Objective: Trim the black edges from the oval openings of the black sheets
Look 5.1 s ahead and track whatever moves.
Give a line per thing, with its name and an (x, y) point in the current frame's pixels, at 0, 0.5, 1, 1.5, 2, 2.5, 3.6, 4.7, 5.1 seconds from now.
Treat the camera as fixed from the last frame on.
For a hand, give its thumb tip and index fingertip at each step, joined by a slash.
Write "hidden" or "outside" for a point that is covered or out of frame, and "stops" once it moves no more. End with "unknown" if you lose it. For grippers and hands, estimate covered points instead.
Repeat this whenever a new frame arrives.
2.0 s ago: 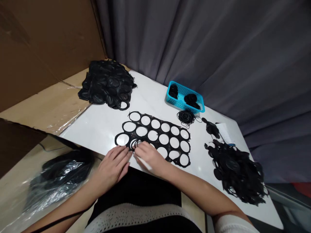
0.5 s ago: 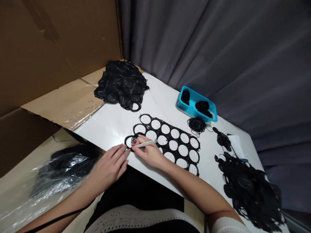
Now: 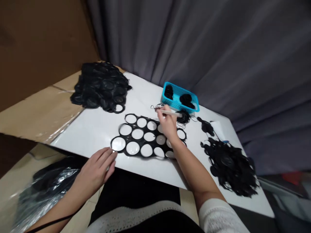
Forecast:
white trimming tool: (169, 113) (210, 142) (214, 145) (197, 104) (200, 115) (194, 132) (198, 143) (224, 140) (201, 165)
black sheet with oval openings: (148, 138) (154, 134) (154, 133) (147, 134) (152, 134) (150, 133) (150, 133) stops
bunch of thin black trimmings: (157, 108) (199, 140) (200, 147) hidden hidden hidden hidden (214, 133) (209, 136)
left hand: (115, 162)/(118, 155) (157, 160)/(166, 153) (152, 162)/(168, 154) (143, 133)/(151, 121) (159, 134)/(164, 123) (174, 146)/(181, 137) (172, 150)/(180, 146) (173, 153)/(184, 150) (171, 166)/(184, 162)
right hand: (156, 112)/(157, 117) (207, 139)/(209, 140) (201, 146)/(203, 150) (190, 109)/(189, 111) (189, 117)/(189, 119) (185, 131)/(187, 135) (188, 142)/(187, 143) (213, 136)/(210, 137) (188, 161)/(187, 161)

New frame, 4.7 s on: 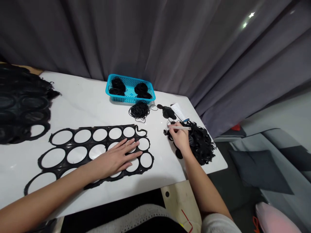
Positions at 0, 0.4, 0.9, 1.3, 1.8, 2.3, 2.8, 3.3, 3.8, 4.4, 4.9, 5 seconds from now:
white trimming tool: (179, 127) (162, 165) (156, 174) (174, 139) (175, 139) (174, 138) (171, 139) (178, 141) (146, 166) (138, 191) (149, 141) (143, 146)
bunch of thin black trimmings: (170, 124) (166, 128) (162, 135) (158, 139) (156, 141) (155, 141) (156, 145) (175, 147) (156, 154) (132, 163) hidden hidden
left hand: (132, 164)/(143, 155) (134, 181)/(146, 169) (133, 180)/(146, 170) (132, 179)/(144, 171) (151, 148)/(153, 142) (155, 136)/(154, 136) (151, 138)/(154, 135) (142, 168)/(146, 146) (120, 190)/(130, 176) (120, 190)/(130, 176) (123, 178)/(129, 161) (124, 173)/(129, 157)
right hand: (170, 127)/(168, 129) (150, 166)/(148, 167) (146, 170)/(145, 174) (166, 137)/(164, 140) (163, 139)/(167, 142) (161, 139)/(163, 142) (163, 143)/(165, 144) (180, 139)/(183, 139) (134, 171)/(136, 175) (134, 174)/(130, 174) (138, 146)/(137, 148) (133, 152)/(131, 153)

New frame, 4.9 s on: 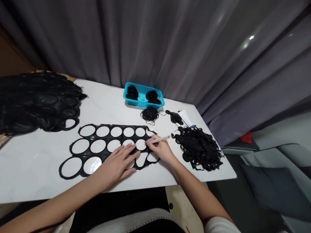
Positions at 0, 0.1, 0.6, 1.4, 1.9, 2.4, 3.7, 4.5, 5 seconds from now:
white trimming tool: (158, 140) (154, 144) (151, 148) (155, 129) (150, 135) (170, 117) (138, 133) (151, 123) (140, 146)
bunch of thin black trimmings: hidden hidden hidden (143, 131) (141, 132) (161, 115) (130, 133) (139, 130) (131, 141)
left hand: (134, 170)/(140, 156) (135, 167)/(140, 153) (134, 166)/(140, 153) (135, 153)/(138, 141) (135, 152)/(139, 140) (134, 153)/(139, 141) (124, 154)/(127, 141) (125, 159)/(128, 148) (123, 171)/(126, 157)
right hand: (149, 143)/(147, 145) (144, 148)/(143, 149) (142, 150)/(142, 152) (146, 133)/(145, 134) (141, 137)/(141, 140) (162, 116)/(163, 119) (128, 137)/(132, 139) (140, 126)/(146, 128) (128, 152)/(132, 154)

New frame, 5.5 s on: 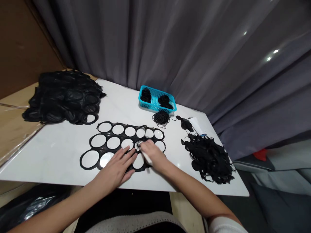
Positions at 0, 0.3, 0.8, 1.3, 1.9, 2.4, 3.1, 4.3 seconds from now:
white trimming tool: (146, 157) (165, 121) (149, 123) (147, 124) (140, 136) (154, 107) (128, 128) (122, 115)
bunch of thin black trimmings: (139, 146) (151, 129) (140, 131) (137, 131) (140, 129) (142, 114) (119, 130) (113, 122)
left hand: (134, 168)/(138, 155) (133, 168)/(138, 155) (128, 153)/(130, 142) (129, 157)/(130, 142) (130, 162)/(131, 142) (132, 169)/(132, 144) (117, 153)/(117, 140) (109, 151)/(108, 140)
right hand: (145, 146)/(143, 149) (155, 122)/(159, 125) (144, 125)/(147, 126) (136, 129)/(141, 130) (131, 140)/(133, 142) (143, 110)/(147, 111) (119, 136)/(122, 136) (110, 121)/(116, 122)

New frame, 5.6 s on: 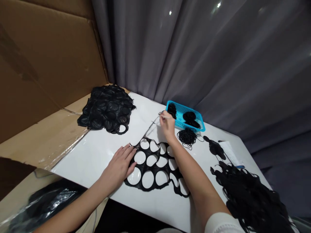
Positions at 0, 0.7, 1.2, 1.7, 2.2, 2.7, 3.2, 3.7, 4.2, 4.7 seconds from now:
white trimming tool: (164, 116) (174, 129) (185, 137) (183, 143) (201, 141) (198, 147) (239, 182) (226, 180) (144, 153) (141, 154)
black sheet with oval openings: (152, 162) (150, 160) (150, 160) (150, 159) (151, 159) (160, 164) (160, 164) (160, 164) (155, 165) (152, 164)
bunch of thin black trimmings: (157, 118) (157, 138) (167, 143) (170, 156) (184, 151) (181, 158) (215, 176) (204, 173) (132, 163) (143, 142)
left hand: (136, 162)/(137, 151) (147, 138)/(150, 133) (142, 136)/(144, 138) (136, 134)/(141, 130) (140, 131)/(145, 130) (175, 158)/(171, 156) (196, 134)/(192, 132) (168, 134)/(167, 134) (129, 179)/(132, 167) (129, 178)/(133, 168)
right hand: (159, 119)/(158, 122) (159, 133)/(162, 134) (178, 140)/(178, 140) (173, 149)/(175, 151) (190, 144)/(193, 147) (188, 149)/(187, 152) (220, 169)/(218, 171) (206, 172)/(208, 177) (133, 160)/(135, 161) (130, 160)/(132, 161)

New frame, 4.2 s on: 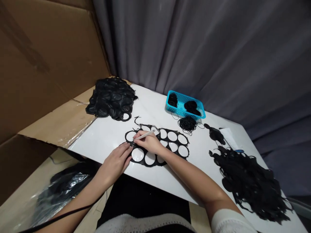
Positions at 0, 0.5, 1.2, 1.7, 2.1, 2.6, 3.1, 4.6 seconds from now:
white trimming tool: (144, 135) (142, 136) (162, 105) (152, 139) (151, 143) (177, 113) (165, 135) hidden
black sheet with oval openings: (155, 145) (152, 144) (149, 143) (152, 144) (153, 144) (151, 141) (152, 142) (156, 140)
bunch of thin black trimmings: (134, 143) (144, 126) (156, 105) (141, 139) (140, 138) (166, 115) (152, 139) hidden
left hand: (132, 156)/(134, 148) (132, 156)/(135, 149) (131, 154)/(133, 149) (136, 156)/(140, 147) (135, 156)/(140, 147) (134, 154)/(137, 145) (147, 157)/(149, 148) (141, 143)/(144, 137)
right hand: (135, 141)/(136, 142) (132, 141)/(134, 142) (154, 108)/(154, 111) (143, 144)/(145, 146) (142, 146)/(144, 149) (167, 113)/(169, 116) (153, 141)/(158, 141) unknown

